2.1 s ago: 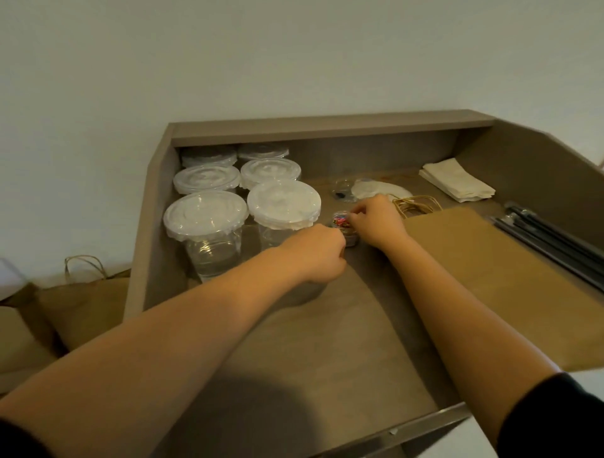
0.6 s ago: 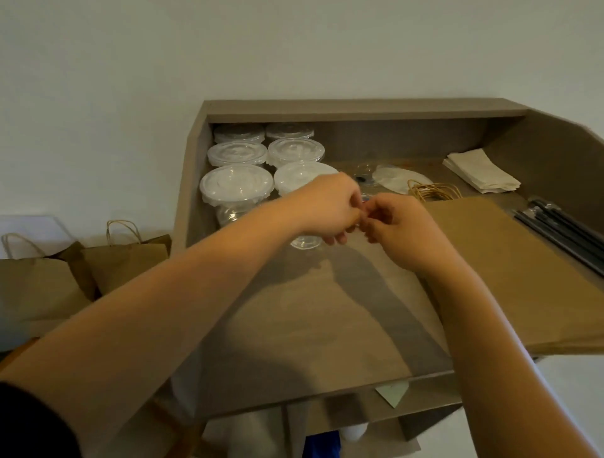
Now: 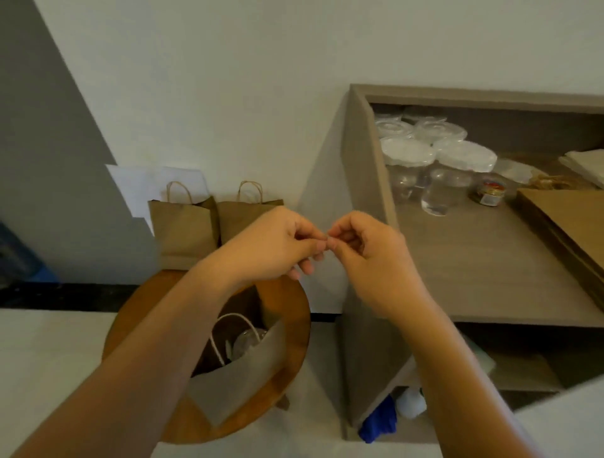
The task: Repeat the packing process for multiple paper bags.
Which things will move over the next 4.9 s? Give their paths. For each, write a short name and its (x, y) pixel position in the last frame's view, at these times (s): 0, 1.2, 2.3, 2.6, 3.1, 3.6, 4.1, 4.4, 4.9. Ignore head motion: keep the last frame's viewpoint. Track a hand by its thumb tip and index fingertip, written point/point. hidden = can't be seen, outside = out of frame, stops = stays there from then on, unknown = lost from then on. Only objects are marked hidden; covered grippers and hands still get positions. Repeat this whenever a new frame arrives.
brown paper bag: (236, 364) (267, 353) (259, 366) (259, 364) (258, 365) (257, 365) (257, 364) (255, 365) (213, 333)
small paper clip: (327, 242) (247, 343) (234, 328) (235, 325) (234, 325) (233, 325) hidden hidden hidden
left hand: (326, 241)/(334, 251) (243, 346)/(190, 297) (235, 328)/(229, 343) (235, 327)/(238, 332) (234, 325)/(231, 337) (232, 324)/(221, 333) (230, 324)/(222, 334) (229, 325)/(220, 334) (191, 277)/(190, 281)
right hand: (324, 238)/(327, 241) (250, 336)/(245, 343) (235, 321)/(236, 329) (239, 320)/(241, 329) (237, 320)/(243, 328) (236, 320)/(240, 329) (226, 323)/(225, 328) (231, 329)/(231, 331) (195, 278)/(200, 283)

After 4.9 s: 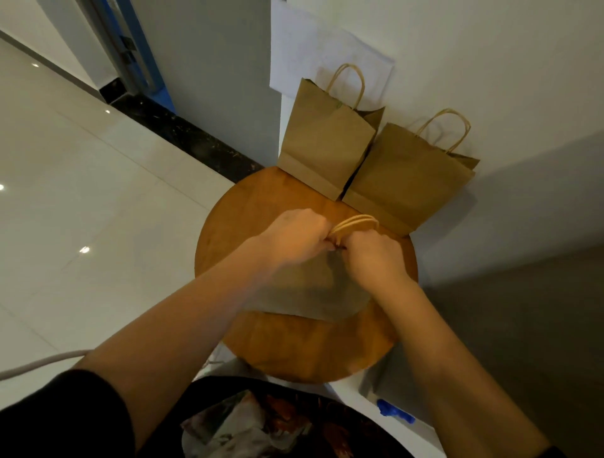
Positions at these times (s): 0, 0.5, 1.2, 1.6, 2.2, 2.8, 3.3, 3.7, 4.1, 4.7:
brown paper bag: (310, 279) (295, 181) (298, 174) (293, 169) stops
left hand: (335, 239)/(329, 240) (282, 128)/(284, 140) (286, 120)/(291, 122) (303, 176)/(301, 178) outside outside outside outside outside outside
right hand: (339, 243)/(340, 248) (314, 141)/(316, 148) (314, 138)/(312, 137) (334, 175)/(336, 180) outside outside outside outside unknown

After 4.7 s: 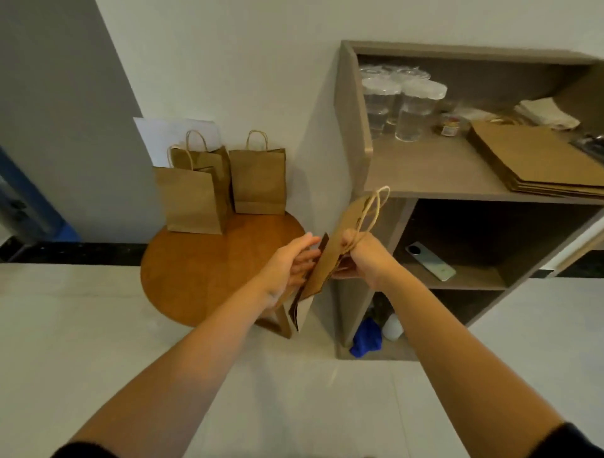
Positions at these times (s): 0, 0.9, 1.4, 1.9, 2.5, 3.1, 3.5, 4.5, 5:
brown paper bag: (327, 260) (298, 259) (288, 252) (290, 258) (288, 270) (270, 256) (268, 252) (274, 255) (274, 255)
left hand: (314, 233)/(327, 236) (290, 250)/(293, 251) (232, 257)/(237, 263) (254, 255)/(252, 262) (263, 228)/(254, 223) (234, 226)/(229, 230) (245, 218)/(236, 221) (384, 137)/(381, 140) (419, 81)/(417, 80)
right hand: (338, 238)/(323, 253) (290, 248)/(288, 254) (341, 242)/(338, 243) (332, 248)/(332, 255) (305, 242)/(305, 247) (271, 219)/(276, 216) (267, 212)/(272, 208) (406, 155)/(409, 165) (415, 93)/(436, 75)

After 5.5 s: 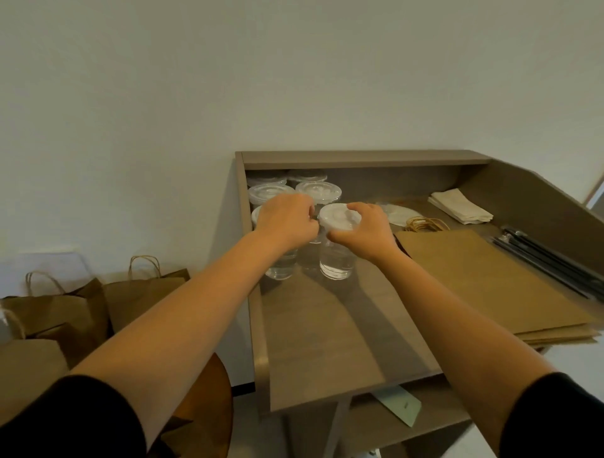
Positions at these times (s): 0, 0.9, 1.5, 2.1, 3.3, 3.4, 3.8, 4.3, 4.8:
brown paper bag: (184, 441) (184, 441) (184, 441) outside (162, 449) (156, 450) (155, 455) outside outside
lidded clear plastic cup: (338, 240) outside outside (148, 401) outside outside outside hidden hidden
left hand: (310, 218)/(311, 217) outside outside (115, 439)/(116, 435) outside/(109, 403) outside/(110, 404) outside/(116, 404) (120, 444)/(124, 420) (216, 450)/outside
right hand: (327, 232)/(345, 204) outside/(248, 456) outside/(132, 409) (119, 444)/(134, 359) outside/(154, 420) outside/(158, 422) outside/(162, 435) outside/(141, 450) outside

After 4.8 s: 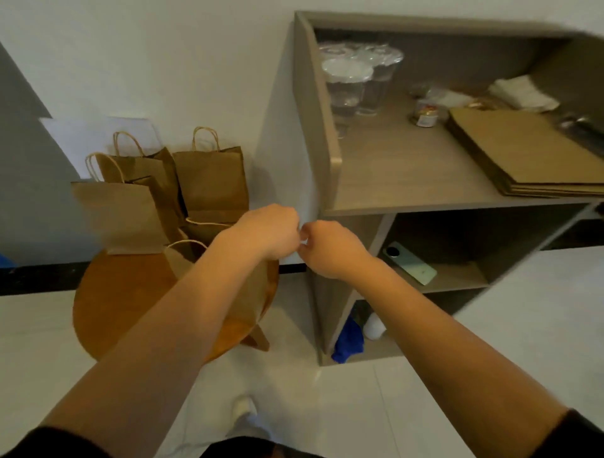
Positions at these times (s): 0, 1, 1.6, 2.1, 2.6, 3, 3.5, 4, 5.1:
white paper napkin: (524, 93) (524, 93) (524, 93) (524, 86) (535, 89) (537, 108) (549, 103) (555, 93) (301, 268)
wrapped black straw: hidden hidden hidden hidden hidden hidden (598, 112) (571, 92) (310, 267)
left hand: (294, 228)/(286, 239) (525, 108)/(522, 117) (528, 98)/(530, 105) (525, 93)/(523, 104) (535, 88)/(526, 95) (549, 98)/(541, 95) (563, 93)/(562, 88) (591, 76)/(596, 67) (308, 265)/(296, 256)
right hand: (298, 241)/(302, 250) (544, 110)/(539, 118) (522, 99)/(524, 96) (536, 87)/(534, 99) (540, 88)/(536, 99) (563, 132)/(566, 131) (594, 80)/outside (572, 62)/(574, 67) (300, 242)/(303, 235)

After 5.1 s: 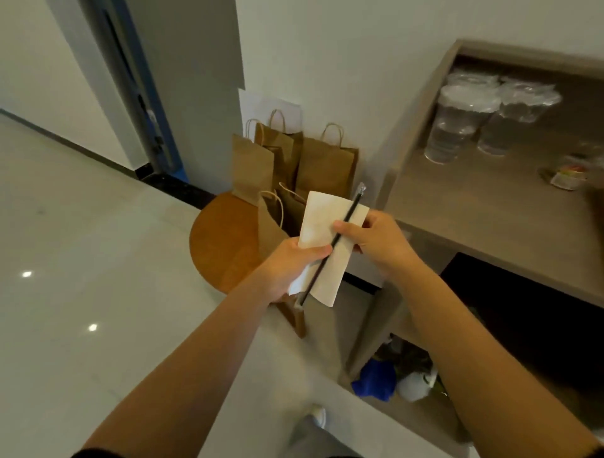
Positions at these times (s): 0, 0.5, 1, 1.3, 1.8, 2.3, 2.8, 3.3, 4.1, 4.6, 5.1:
white paper napkin: (327, 246) (312, 182) (282, 200) (281, 209) hidden hidden hidden hidden hidden hidden hidden
wrapped black straw: (332, 246) (317, 188) (295, 206) hidden hidden hidden hidden hidden hidden hidden hidden
small paper clip: hidden hidden hidden hidden hidden hidden hidden hidden hidden (576, 165) (602, 155)
left hand: (333, 244)/(330, 235) (273, 202)/(275, 204) (272, 181)/(273, 184) (281, 181)/(281, 182) (292, 176)/(293, 178) (338, 197)/(332, 198) (481, 219)/(475, 226) (558, 170)/(556, 173) (582, 179)/(566, 147) (585, 180)/(561, 155) (591, 155)/(601, 152)
right hand: (332, 220)/(335, 214) (320, 173)/(327, 169) (289, 203)/(288, 202) (288, 209)/(286, 209) (293, 202)/(295, 200) (335, 211)/(328, 213) (493, 226)/(490, 221) (589, 167)/(579, 172) (594, 161)/(587, 165) (586, 159)/(584, 168) (601, 158)/outside

